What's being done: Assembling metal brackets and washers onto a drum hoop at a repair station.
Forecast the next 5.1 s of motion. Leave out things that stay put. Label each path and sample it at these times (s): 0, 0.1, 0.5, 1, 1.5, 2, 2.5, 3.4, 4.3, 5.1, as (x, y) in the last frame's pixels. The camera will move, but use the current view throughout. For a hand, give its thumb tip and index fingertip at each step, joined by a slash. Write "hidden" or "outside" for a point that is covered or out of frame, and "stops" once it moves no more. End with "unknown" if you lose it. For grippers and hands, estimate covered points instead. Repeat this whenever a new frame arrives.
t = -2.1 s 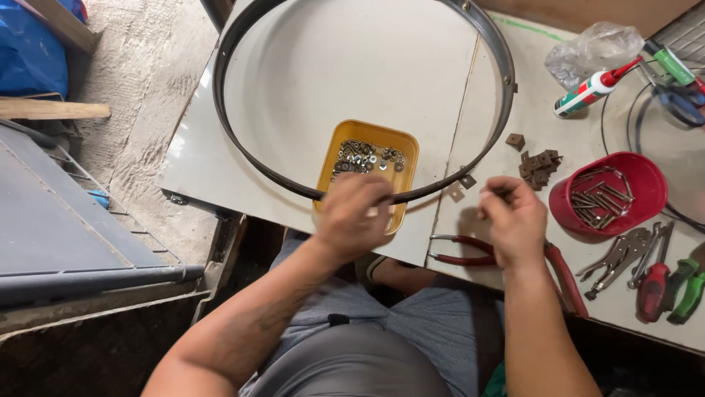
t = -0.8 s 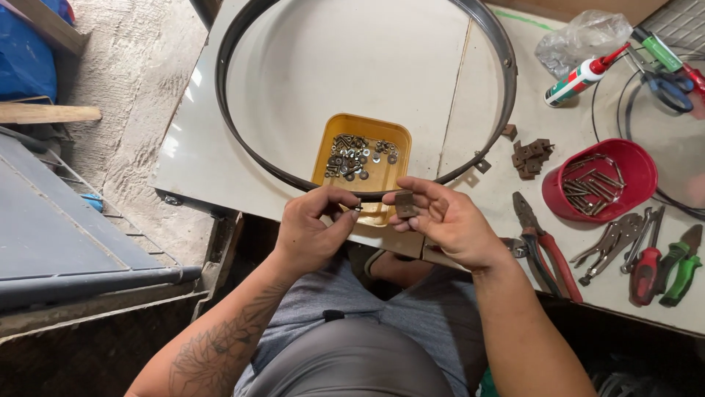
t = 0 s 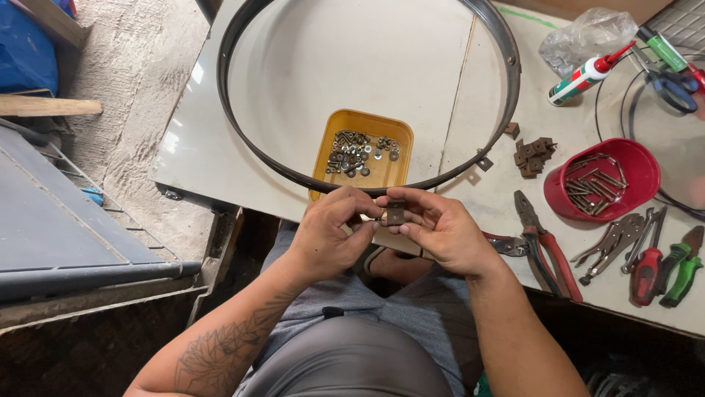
small rusty metal bracket: (394, 214) (393, 213) (391, 215) (386, 215) (384, 212) (388, 206) (399, 200) (391, 196) (386, 206) (381, 216)
short metal bolt: (372, 221) (373, 220) (373, 220) (377, 218) (379, 219) (377, 206) (376, 192) (386, 205) hidden (378, 210)
left hand: (378, 218)/(379, 212) (378, 219)/(379, 212) (380, 221)/(385, 215) (379, 216)/(379, 210) (378, 217)/(379, 214) (387, 215)/(384, 207) (370, 187)/(367, 183) (383, 204)/(382, 203) (376, 209)/(370, 208) (373, 206)/(376, 199)
right hand: (399, 229)/(388, 191) (398, 230)/(387, 190) (398, 231)/(386, 194) (387, 232)/(378, 197) (385, 219)/(384, 208) (385, 208)/(382, 209) (401, 208)/(400, 210) (381, 204)/(382, 203) (389, 216)/(376, 192) (384, 217)/(387, 200)

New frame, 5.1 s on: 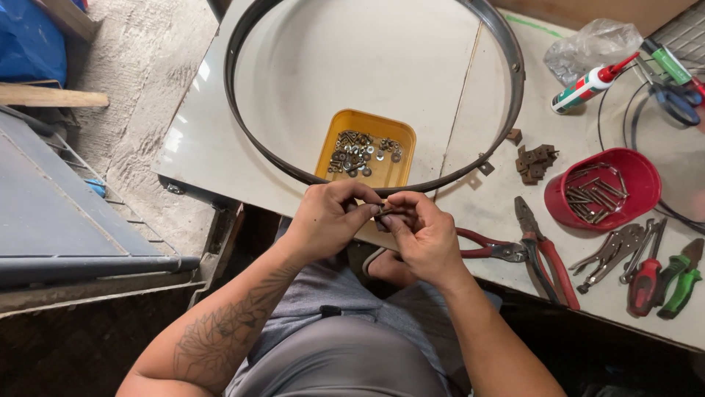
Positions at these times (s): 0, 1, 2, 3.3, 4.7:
small rusty metal bracket: (382, 216) (369, 212) (367, 205) stops
short metal bolt: (379, 210) (368, 204) (367, 200) hidden hidden
left hand: (374, 206)/(377, 199) (362, 204)/(362, 202) (365, 194)/(360, 185) stops
right hand: (385, 217)/(389, 201) (372, 205)/(377, 201) (374, 202)/(370, 198) (386, 154)/(387, 159) (388, 142)/(390, 148)

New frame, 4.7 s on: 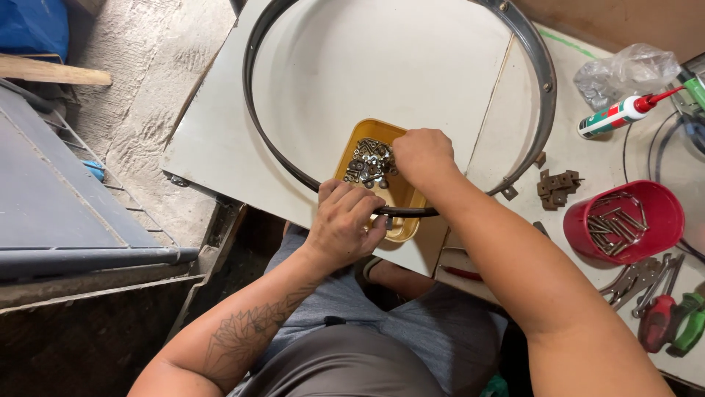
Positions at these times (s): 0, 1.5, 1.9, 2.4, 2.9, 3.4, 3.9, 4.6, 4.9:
black metal drum hoop: (399, 93) (407, 89) (411, 89) (412, 88) (411, 87) stops
right hand: (410, 154)/(411, 161) (391, 205)/(382, 197) (392, 212)/(384, 205) (391, 208)/(383, 200) (391, 208)/(383, 202) (391, 209)/(382, 203) (392, 208)/(386, 202) (387, 205)/(392, 205) (385, 203)/(393, 203)

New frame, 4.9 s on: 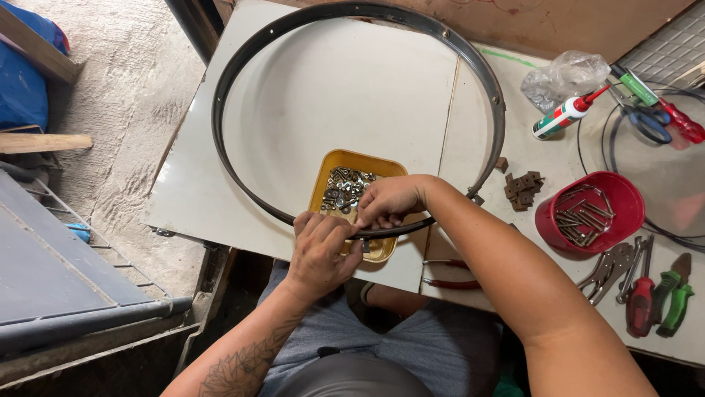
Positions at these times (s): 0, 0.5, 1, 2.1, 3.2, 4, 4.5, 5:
right hand: (359, 227)/(366, 225) (357, 227)/(364, 228) (358, 228)/(362, 229) (360, 213)/(342, 210) (358, 225)/(348, 213) stops

